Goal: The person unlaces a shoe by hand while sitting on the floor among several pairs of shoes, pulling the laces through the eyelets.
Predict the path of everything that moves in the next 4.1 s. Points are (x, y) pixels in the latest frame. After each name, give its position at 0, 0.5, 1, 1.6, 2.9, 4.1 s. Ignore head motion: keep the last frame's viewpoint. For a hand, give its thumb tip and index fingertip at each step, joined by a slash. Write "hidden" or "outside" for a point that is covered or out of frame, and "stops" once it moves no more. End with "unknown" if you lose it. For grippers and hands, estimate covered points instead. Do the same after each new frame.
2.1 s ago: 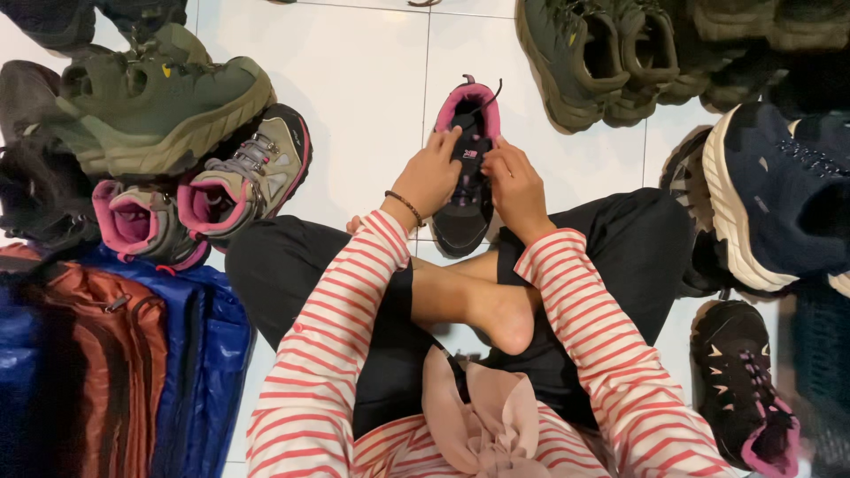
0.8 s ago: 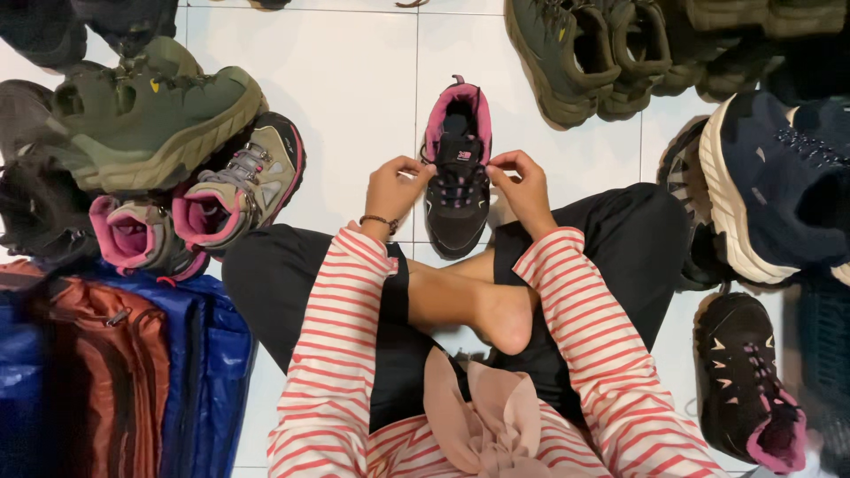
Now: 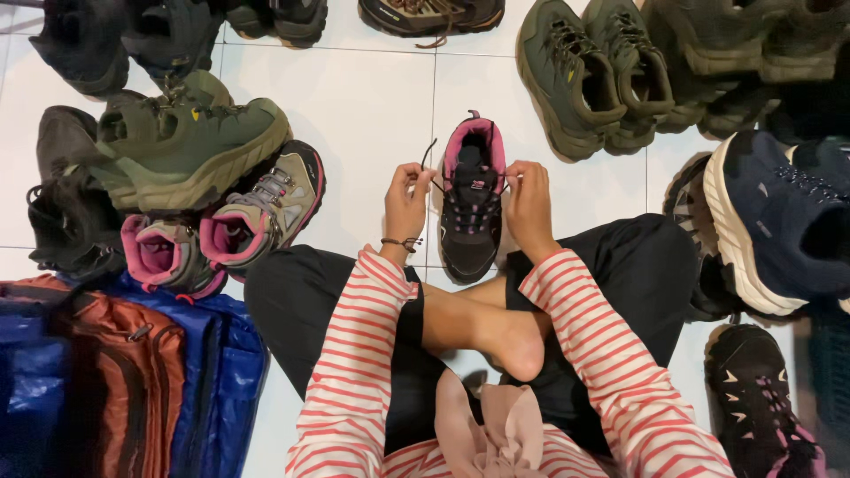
black shoe with pink lining: (471, 199) (475, 200) (473, 201) (475, 202) (479, 212) (489, 203)
black shoelace: (471, 203) (474, 200) (468, 209) (469, 208) (479, 223) (490, 210)
left hand: (425, 171)/(424, 175) (429, 171)/(431, 171) (421, 172)/(420, 173) (424, 169)/(422, 166) (476, 177)/(477, 175) (499, 175)/(495, 173)
right hand: (512, 175)/(511, 178) (520, 168)/(518, 170) (477, 211)/(481, 211) (454, 176)/(460, 175) (520, 198)/(512, 188) (498, 184)/(505, 177)

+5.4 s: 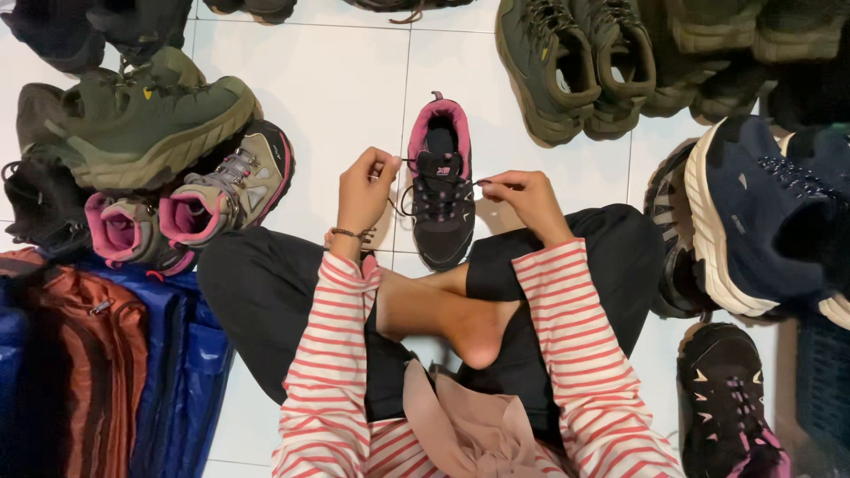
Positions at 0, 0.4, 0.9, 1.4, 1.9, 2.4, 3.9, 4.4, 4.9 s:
black shoelace: (441, 193) (442, 184) (461, 191) (459, 189) (460, 188) (459, 188) (438, 188) stops
left hand: (397, 159)/(394, 167) (357, 148)/(335, 112) (458, 161)/(461, 154) (461, 163)/(465, 155) (462, 163)/(466, 156) (462, 163)/(467, 156) (412, 193)/(410, 190) (411, 156)/(395, 133) (416, 175)/(413, 167)
right hand: (483, 188)/(482, 181) (552, 159)/(539, 171) (485, 163)/(486, 159) (481, 159)/(482, 158) (478, 158)/(480, 157) (474, 155)/(476, 158) (452, 176)/(455, 158) (457, 174)/(469, 152) (465, 176)/(467, 175)

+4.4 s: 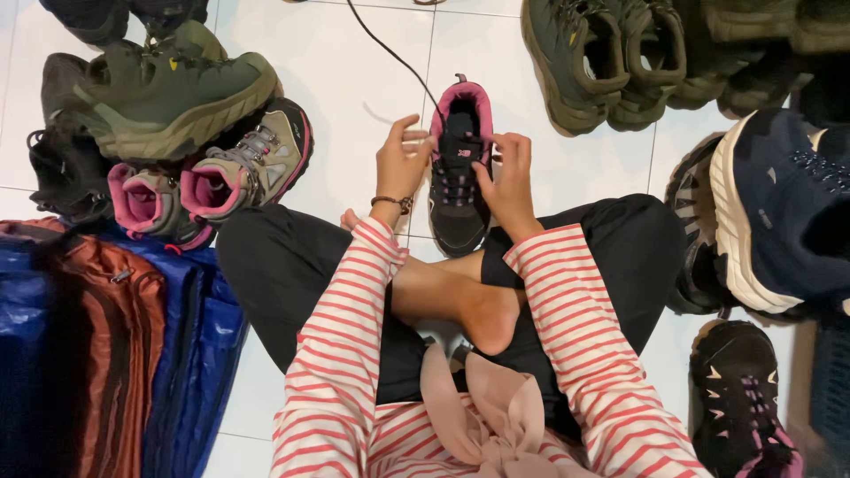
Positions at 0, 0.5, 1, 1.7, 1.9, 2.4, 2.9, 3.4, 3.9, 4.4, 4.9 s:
left hand: (430, 141)/(416, 118) (434, 161)/(431, 153) (444, 178)/(435, 173) (453, 177)/(449, 178) (449, 177)/(446, 176) (421, 177)/(422, 179) (437, 189)/(430, 177) (449, 199)/(429, 183) (453, 204)/(452, 201) (456, 200)/(451, 198) (446, 200)/(440, 199)
right hand: (477, 161)/(491, 138) (485, 162)/(487, 162) (501, 166)/(505, 163) (496, 168)/(498, 167) (494, 168)/(503, 164) (482, 185)/(481, 182) (457, 193)/(455, 185) (472, 210)/(478, 207) (508, 171)/(511, 186) (476, 213)/(470, 192) (473, 218)/(465, 207)

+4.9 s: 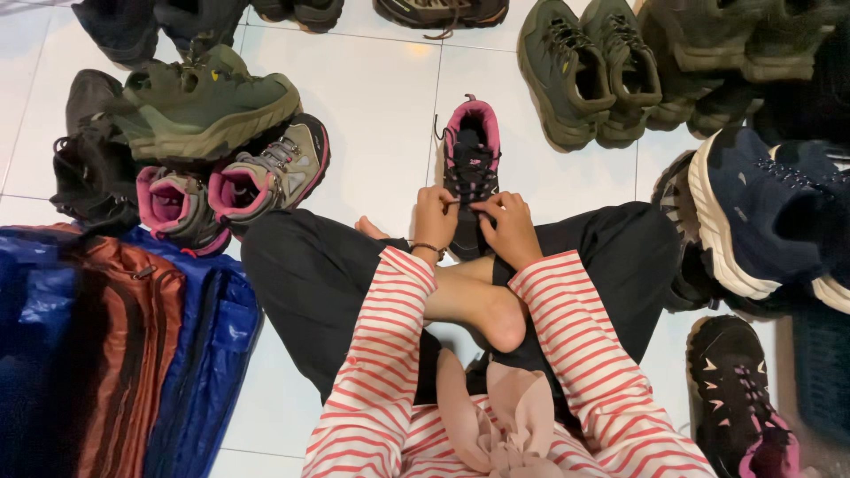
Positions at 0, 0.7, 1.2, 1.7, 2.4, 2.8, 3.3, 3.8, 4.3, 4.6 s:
left hand: (454, 205)/(450, 203) (459, 208)/(453, 189) (459, 213)/(460, 209) (463, 221)/(461, 215) (466, 223)/(461, 207) (466, 223)/(467, 200) (460, 204)/(465, 198) (464, 202)/(463, 198) (468, 202)/(466, 202) (461, 196)/(457, 194)
right hand: (482, 219)/(474, 208) (472, 213)/(472, 210) (472, 217)/(472, 215) (495, 213)/(489, 207) (488, 217)/(490, 213) (499, 209)/(503, 206) (497, 196)/(492, 192) (483, 212)/(483, 203) (497, 201)/(497, 190) (495, 202)/(496, 187)

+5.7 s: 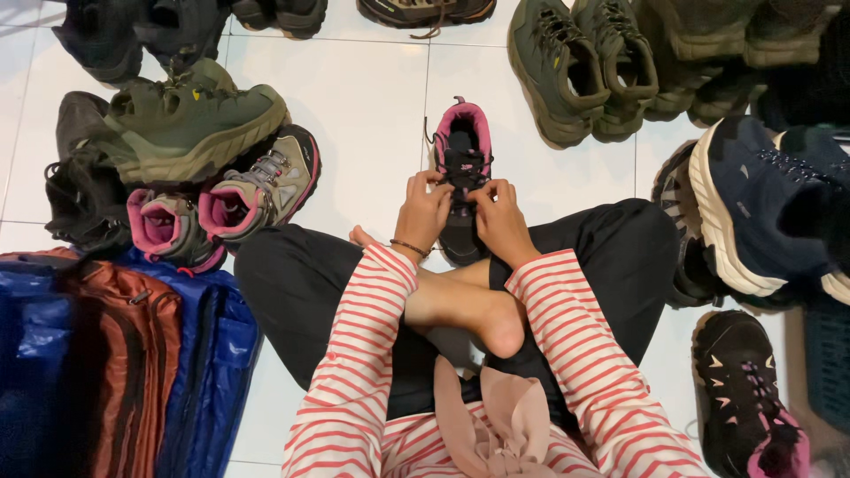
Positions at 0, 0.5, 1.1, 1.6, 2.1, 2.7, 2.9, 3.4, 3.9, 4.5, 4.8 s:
left hand: (446, 195)/(449, 192) (460, 188)/(455, 188) (474, 194)/(470, 185) (447, 181)/(452, 180) (450, 183)/(448, 180) (453, 181)/(450, 185) (460, 178)/(457, 185) (452, 190)/(444, 188) (448, 192)/(452, 188) (461, 179)/(454, 185) (448, 183)/(445, 184)
right hand: (481, 211)/(471, 201) (484, 209)/(470, 205) (477, 199)/(480, 185) (490, 196)/(479, 201) (477, 196)/(486, 185) (485, 194)/(485, 184) (480, 197)/(485, 185) (482, 196)/(483, 185) (479, 197)/(479, 184) (490, 197)/(485, 185) (490, 198)/(483, 187)

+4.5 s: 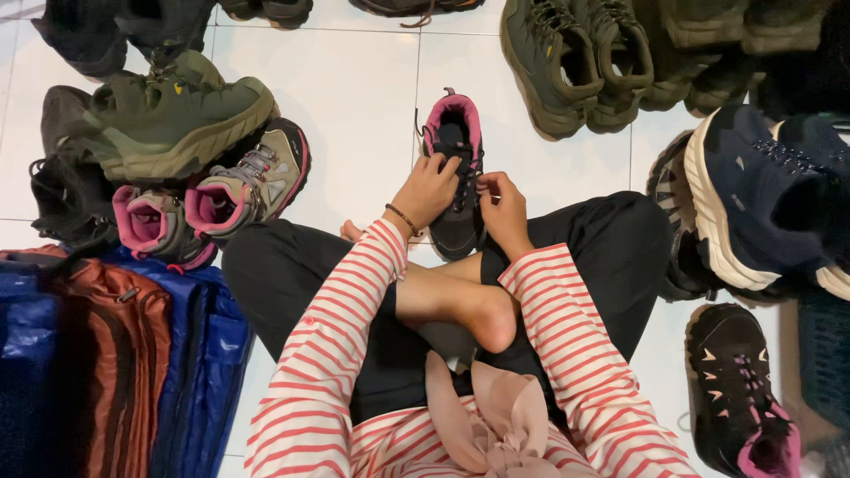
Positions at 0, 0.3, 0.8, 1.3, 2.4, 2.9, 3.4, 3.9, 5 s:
left hand: (455, 176)/(448, 182) (441, 180)/(439, 181) (450, 185)/(443, 183) (443, 183)/(435, 182) (417, 166)/(422, 175) (440, 174)/(434, 173) (455, 134)/(454, 129) (402, 111)/(412, 101) (432, 132)/(430, 128)
right hand: (485, 193)/(479, 182) (484, 195)/(478, 184) (483, 195)/(479, 184) (484, 195)/(479, 184) (484, 191)/(480, 179) (456, 209)/(467, 190) (458, 217)/(476, 190) (512, 155)/(510, 152) (468, 149)/(470, 143)

